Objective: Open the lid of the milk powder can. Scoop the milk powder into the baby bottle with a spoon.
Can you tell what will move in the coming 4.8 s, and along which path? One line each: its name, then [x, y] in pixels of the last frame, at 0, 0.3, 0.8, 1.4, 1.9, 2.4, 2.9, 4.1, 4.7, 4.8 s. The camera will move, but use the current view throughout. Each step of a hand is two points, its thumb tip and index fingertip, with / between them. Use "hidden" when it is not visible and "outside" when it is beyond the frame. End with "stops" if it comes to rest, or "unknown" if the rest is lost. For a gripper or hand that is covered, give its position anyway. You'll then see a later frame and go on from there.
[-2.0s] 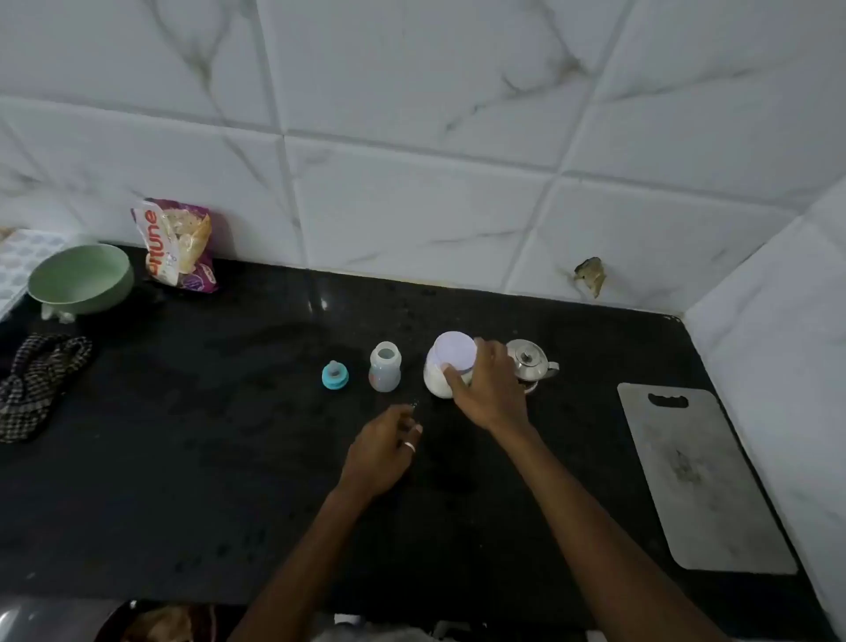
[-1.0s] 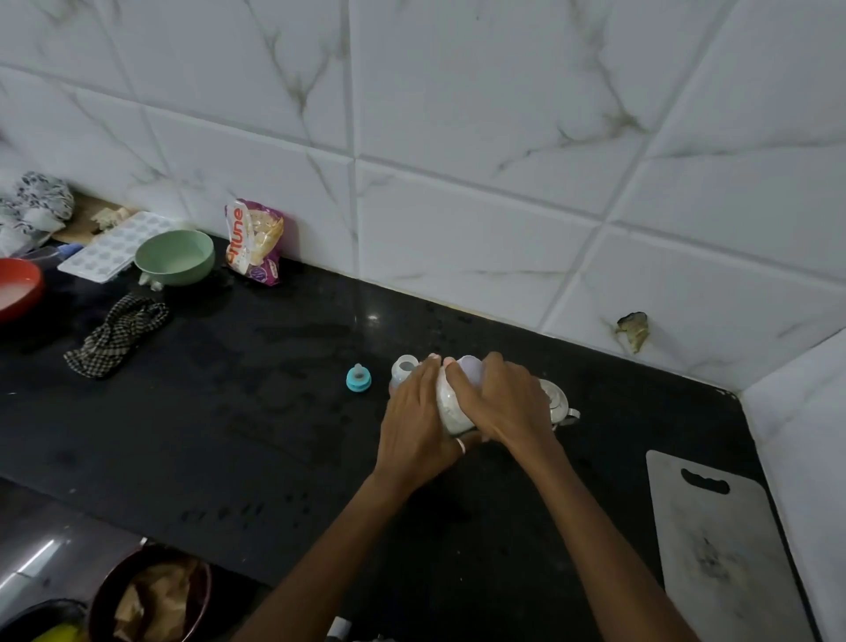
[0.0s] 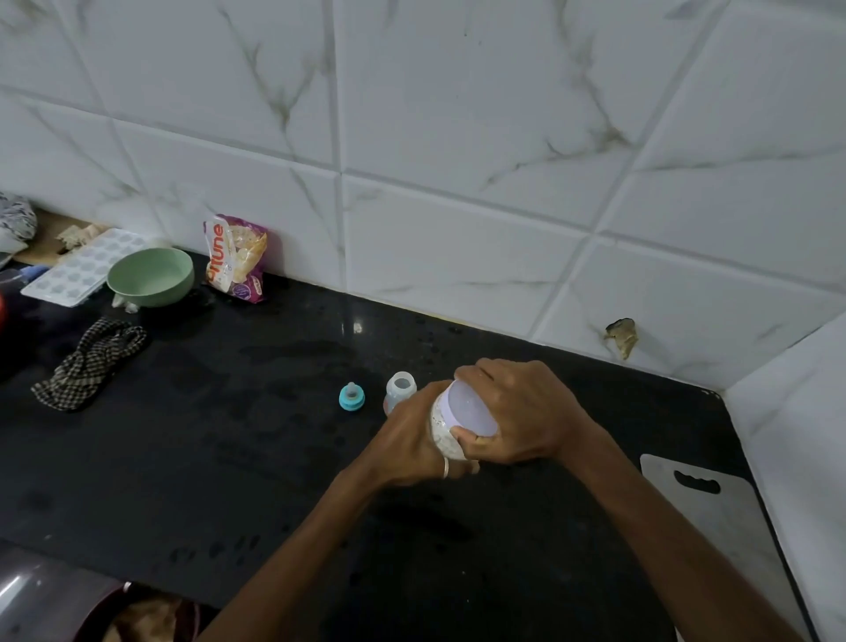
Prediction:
clear milk powder jar: [449, 429] [447, 409] [435, 408] [429, 409] [428, 408] [429, 415] [433, 423] [442, 433] [437, 422] [439, 422]
round lavender jar lid: [472, 408] [459, 388] [450, 385] [445, 386] [444, 392] [452, 394] [503, 464] [495, 508] stops
pale green measuring scoop: hidden hidden hidden hidden hidden hidden [437, 410] [453, 428] [451, 414] [452, 411]
left hand: [426, 408]/[415, 403] [466, 433]/[439, 376] [462, 431]/[438, 375] [448, 435]/[433, 373] [438, 433]/[419, 369] [430, 459]/[432, 415] [457, 455]/[440, 422] [450, 457]/[434, 395] [448, 452]/[423, 394] [448, 454]/[422, 392]
right hand: [454, 428]/[461, 371] [444, 374]/[468, 345] [428, 392]/[445, 342] [427, 395]/[454, 361] [429, 418]/[443, 353] [436, 410]/[459, 347] [484, 474]/[515, 440] [473, 433]/[471, 436] [492, 434]/[469, 423] [491, 435]/[471, 421]

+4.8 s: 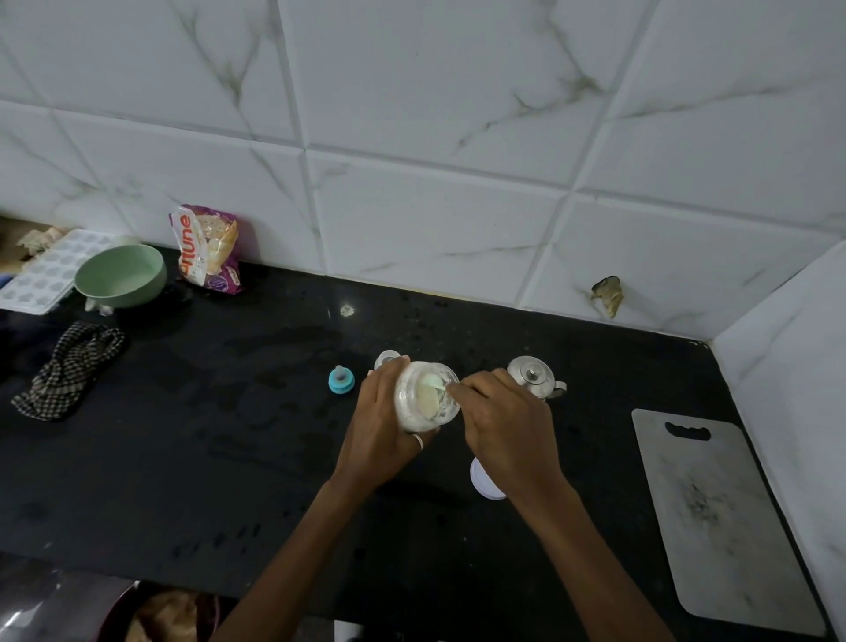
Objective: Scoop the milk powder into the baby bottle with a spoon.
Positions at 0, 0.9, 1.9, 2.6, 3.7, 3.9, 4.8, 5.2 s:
clear milk powder jar: [424, 397] [427, 401] [443, 387] [457, 375] [450, 380] stops
pale green measuring scoop: [438, 385] [448, 405] [476, 369] [518, 342] [471, 354] [471, 366] [463, 338] [452, 265]
translucent baby bottle: [387, 364] [387, 364] [387, 364] [387, 364] [387, 364] [387, 364] [385, 325] [402, 306]
left hand: [439, 428]/[408, 369] [432, 432]/[413, 367] [466, 421]/[444, 363] [481, 408]/[453, 361] [369, 401]/[354, 383] [385, 392]/[357, 362] [410, 341]/[391, 308] [424, 323]/[387, 271]
right hand: [479, 405]/[457, 393] [461, 405]/[453, 399] [503, 374]/[500, 364] [540, 357]/[540, 342] [498, 366]/[495, 355] [499, 376]/[499, 365] [491, 353]/[491, 343] [492, 274]/[491, 268]

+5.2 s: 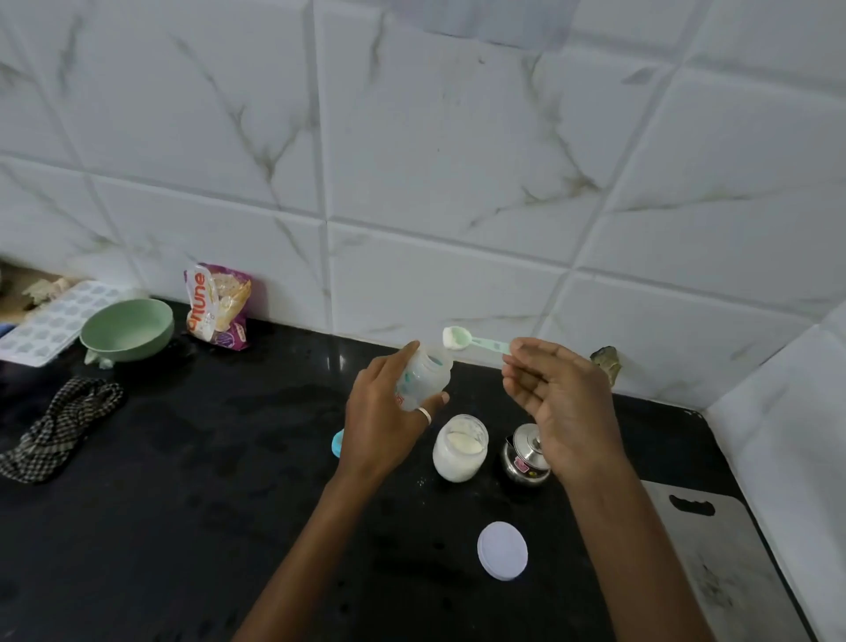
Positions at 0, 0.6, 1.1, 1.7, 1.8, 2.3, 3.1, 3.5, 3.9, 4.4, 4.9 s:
pale green measuring scoop: [476, 342] [466, 357] [462, 345] [449, 350] [447, 350] [445, 351] [446, 359] [467, 348] [491, 415] [458, 439] [464, 437]
translucent baby bottle: [424, 377] [429, 377] [425, 366] [421, 371] [421, 371] [421, 372] [420, 378] [422, 379] [416, 395] [396, 420] [400, 420]
left hand: [444, 395]/[409, 342] [450, 394]/[412, 341] [450, 382]/[413, 333] [447, 382]/[408, 335] [448, 383]/[408, 335] [447, 384]/[407, 335] [447, 390]/[409, 342] [447, 391]/[413, 346] [440, 411]/[417, 368] [419, 438]/[395, 395] [422, 440]/[400, 395]
right hand: [513, 352]/[513, 347] [504, 358]/[500, 352] [501, 358]/[497, 349] [496, 373]/[488, 361] [495, 378]/[487, 364] [496, 383]/[482, 365] [489, 387]/[479, 369] [505, 371]/[501, 360] [519, 420]/[515, 412] [475, 432]/[461, 429] [483, 419]/[475, 407]

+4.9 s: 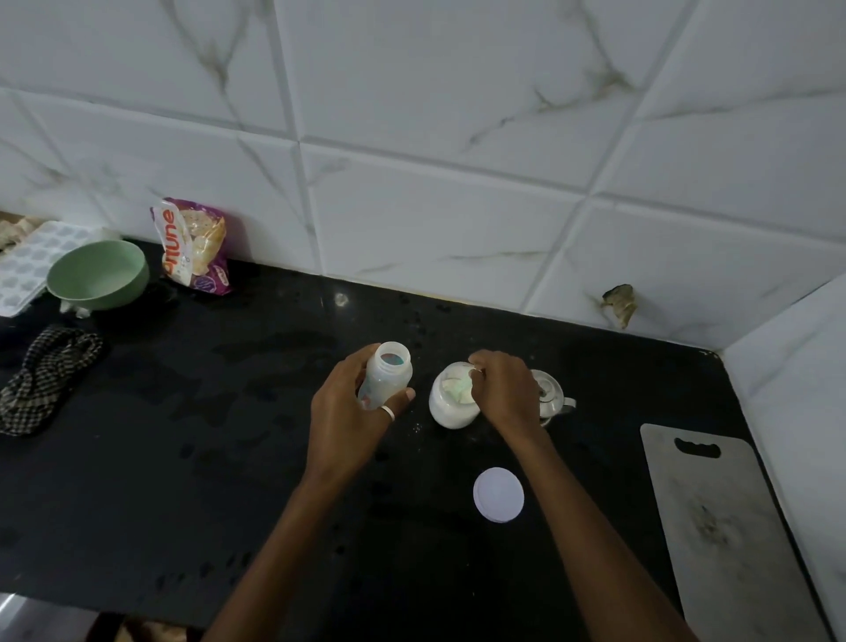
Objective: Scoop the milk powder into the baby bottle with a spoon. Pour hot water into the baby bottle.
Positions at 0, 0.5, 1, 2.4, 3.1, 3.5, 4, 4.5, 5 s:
translucent baby bottle: [385, 376] [424, 369] [446, 386] [435, 332] [417, 304] [412, 306] [403, 305] stops
small steel teapot: [542, 398] [542, 398] [542, 398] [578, 287] [543, 257] [523, 259] [517, 249] [523, 238] [521, 234]
left hand: [409, 396]/[384, 349] [448, 389]/[426, 340] [469, 408]/[445, 357] [461, 350]/[439, 297] [445, 323]/[407, 268] [441, 323]/[401, 271] [433, 324]/[392, 270] stops
right hand: [480, 368]/[473, 355] [560, 338]/[548, 340] [562, 395]/[554, 405] [629, 245]/[619, 256] [574, 180]/[580, 203] [537, 178]/[553, 211] [523, 166]/[549, 198] [527, 147]/[552, 178] [523, 143]/[561, 163]

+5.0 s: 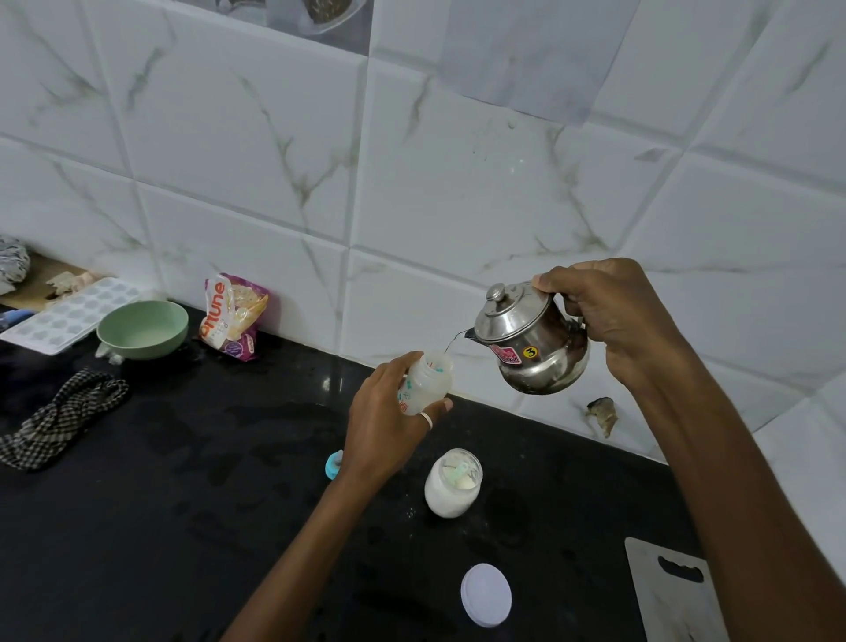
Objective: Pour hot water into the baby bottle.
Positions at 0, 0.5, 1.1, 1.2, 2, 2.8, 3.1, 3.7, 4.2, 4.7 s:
right hand: [536, 279]/[561, 295] [536, 280]/[551, 304] [534, 280]/[554, 304] [535, 280]/[554, 304] [530, 286]/[550, 307] [528, 285]/[546, 301] [527, 287]/[546, 304] [530, 283]/[544, 295] [530, 282]/[546, 296] [535, 282]/[552, 302]

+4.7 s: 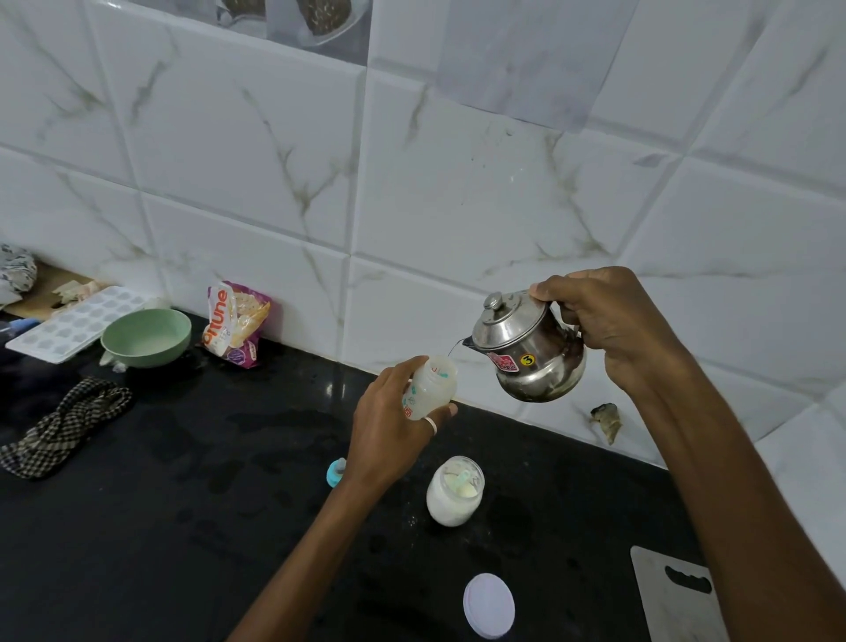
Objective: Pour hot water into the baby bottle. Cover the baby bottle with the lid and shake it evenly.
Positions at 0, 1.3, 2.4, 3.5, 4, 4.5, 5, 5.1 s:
translucent baby bottle: [431, 388] [443, 392] [458, 454] [454, 456] [437, 455] [350, 438] [288, 434] [286, 436]
small steel teapot: [529, 348] [547, 379] [541, 494] [522, 501] stops
left hand: [453, 406]/[423, 357] [468, 410]/[439, 363] [475, 475]/[457, 432] [471, 479]/[450, 433] [455, 478]/[436, 430] [367, 459]/[355, 412] [303, 452]/[290, 410] [302, 453]/[288, 413]
right hand: [533, 289]/[551, 309] [588, 343]/[603, 373] [562, 483]/[560, 483] [552, 491]/[550, 508] [543, 480]/[561, 479] [404, 477]/[421, 457] [327, 485]/[356, 451] [327, 482]/[354, 450]

